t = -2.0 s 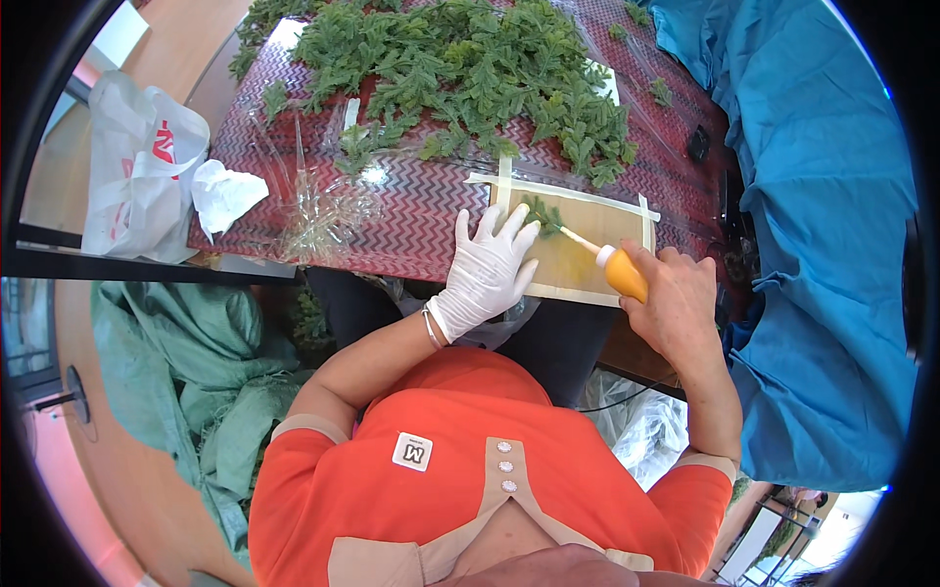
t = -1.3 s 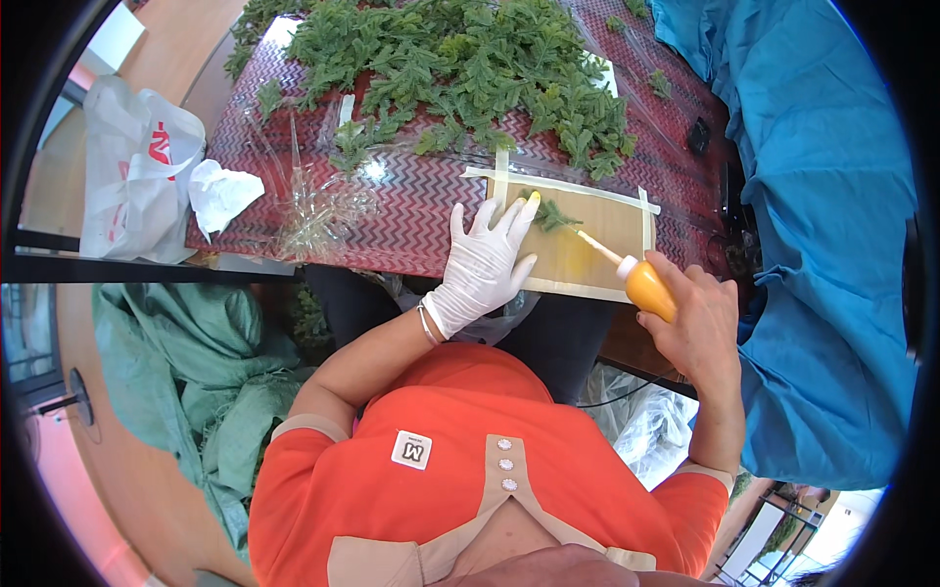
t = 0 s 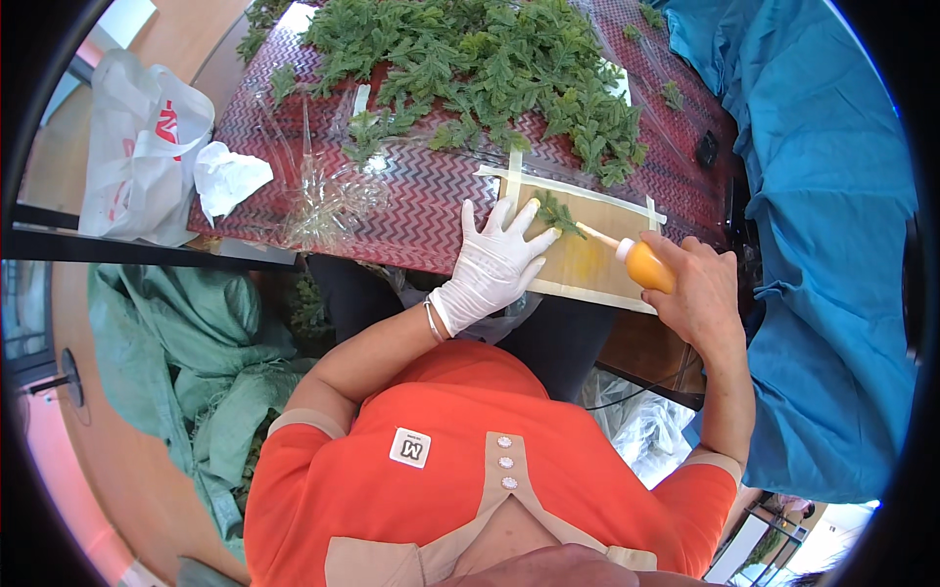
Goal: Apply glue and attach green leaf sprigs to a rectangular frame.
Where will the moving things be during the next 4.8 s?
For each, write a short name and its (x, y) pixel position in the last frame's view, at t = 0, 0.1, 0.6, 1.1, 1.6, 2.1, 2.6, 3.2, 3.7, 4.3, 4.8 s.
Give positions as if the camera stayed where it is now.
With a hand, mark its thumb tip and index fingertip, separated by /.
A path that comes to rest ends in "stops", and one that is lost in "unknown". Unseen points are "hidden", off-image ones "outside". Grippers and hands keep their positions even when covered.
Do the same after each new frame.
yellow glue squeeze bottle: (646, 266) (646, 265) (653, 277) (661, 288) (668, 303) (673, 329) (666, 343) (644, 335) (629, 248) (633, 254) (640, 264)
green leaf sprig: (555, 213) (555, 213) (556, 215) (557, 217) (555, 219) (570, 243) hidden hidden hidden hidden hidden
green leaf sprig: hidden hidden hidden hidden hidden hidden hidden hidden hidden (550, 213) (547, 247)
right hand: (658, 290)/(651, 240) (659, 290)/(652, 239) (667, 299)/(661, 251) (672, 310)/(668, 264) (672, 330)/(675, 279) (661, 354)/(681, 304) (647, 363)/(677, 318) (625, 343)/(664, 304) (614, 254)/(655, 228) (610, 263)/(652, 235) (622, 273)/(662, 240)

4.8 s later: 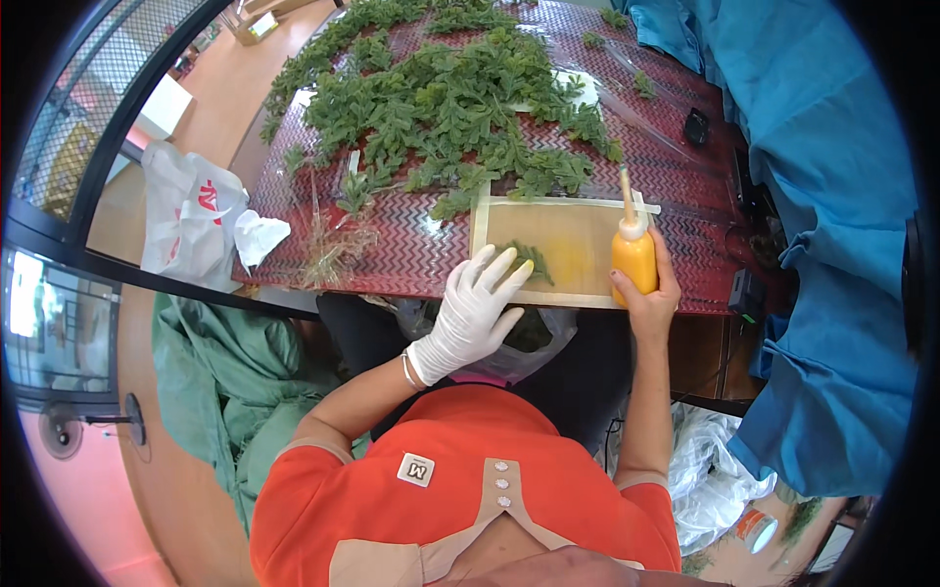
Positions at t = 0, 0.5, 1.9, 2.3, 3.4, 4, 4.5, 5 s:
yellow glue squeeze bottle: (633, 260) (621, 309) (634, 309) (621, 300) (644, 330) (666, 341) (658, 334) (657, 337)
right hand: (616, 274)/(652, 228) (625, 338)/(623, 280) (647, 335)/(634, 281) (636, 328)/(624, 274) (655, 356)/(648, 303) (655, 367)/(670, 312) (643, 360)/(666, 302) (642, 364)/(667, 308)

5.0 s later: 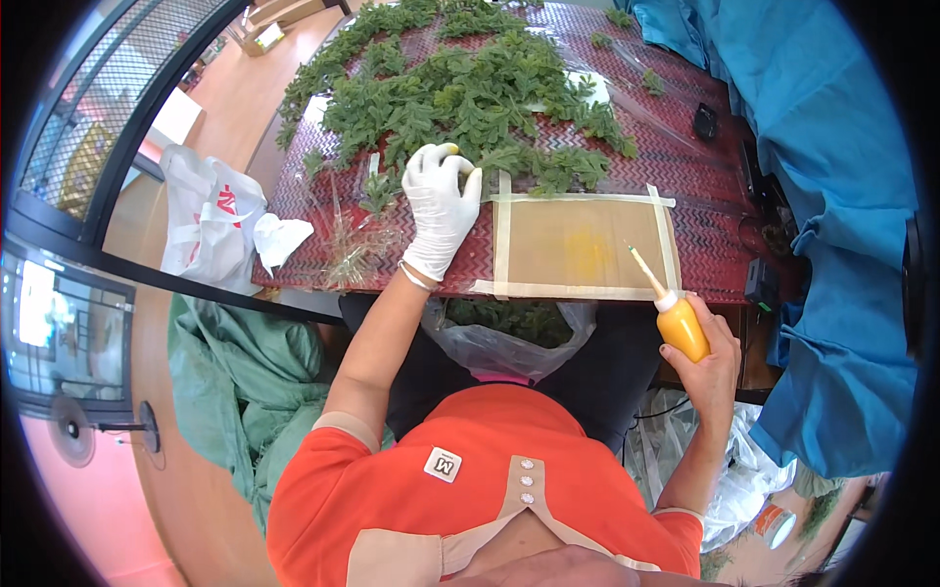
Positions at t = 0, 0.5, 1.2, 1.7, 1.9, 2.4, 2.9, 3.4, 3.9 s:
yellow glue squeeze bottle: (680, 327) (681, 328) (682, 329) (681, 331) (675, 331) (647, 303) (642, 290) (654, 290) hidden
green leaf sprig: hidden (486, 199) (417, 125) (569, 265) stops
left hand: (483, 181)/(476, 174) (517, 229)/(515, 222) (430, 171)/(434, 165) (528, 266)/(531, 254) (526, 263)/(530, 253) (530, 263)/(533, 254) stops

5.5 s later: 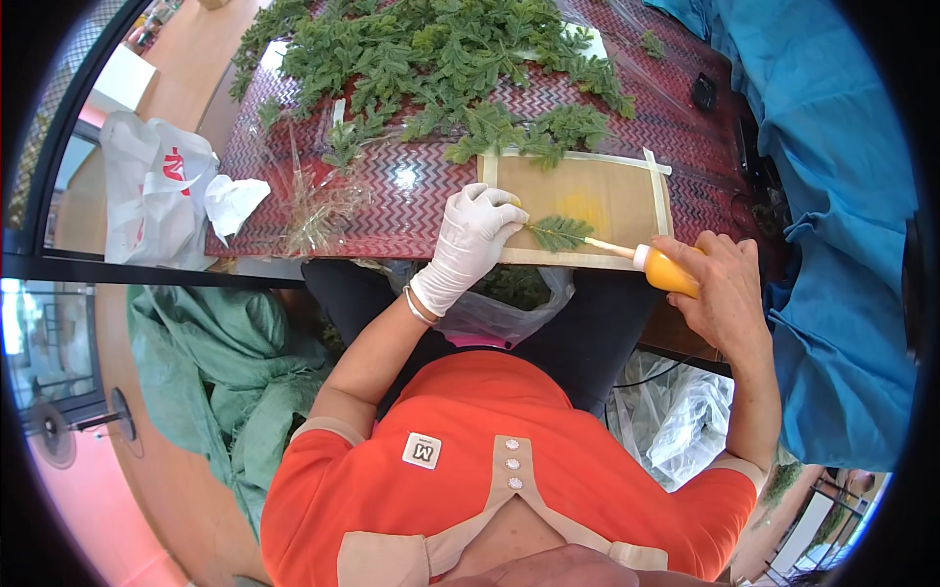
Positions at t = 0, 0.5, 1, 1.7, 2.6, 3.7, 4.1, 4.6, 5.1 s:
yellow glue squeeze bottle: hidden (673, 272) (678, 272) (685, 271) (686, 295) (688, 304) (681, 302) stops
green leaf sprig: hidden hidden hidden hidden hidden (492, 166) (536, 226) (503, 296) hidden
green leaf sprig: hidden hidden hidden hidden hidden (541, 149) (541, 149) (537, 186) (540, 172)

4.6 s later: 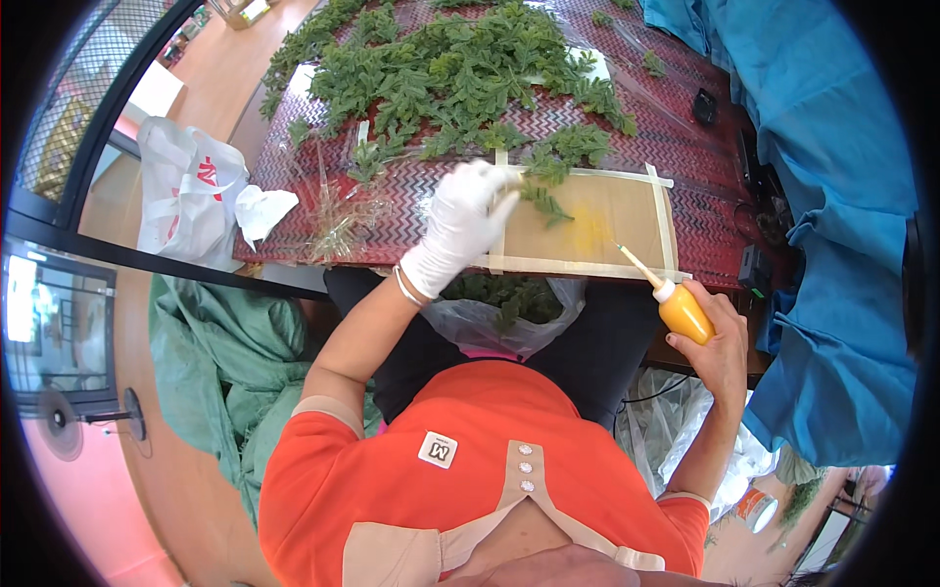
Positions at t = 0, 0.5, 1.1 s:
left hand: (512, 201)/(527, 177) (531, 232)/(526, 217) (527, 216)/(544, 201)

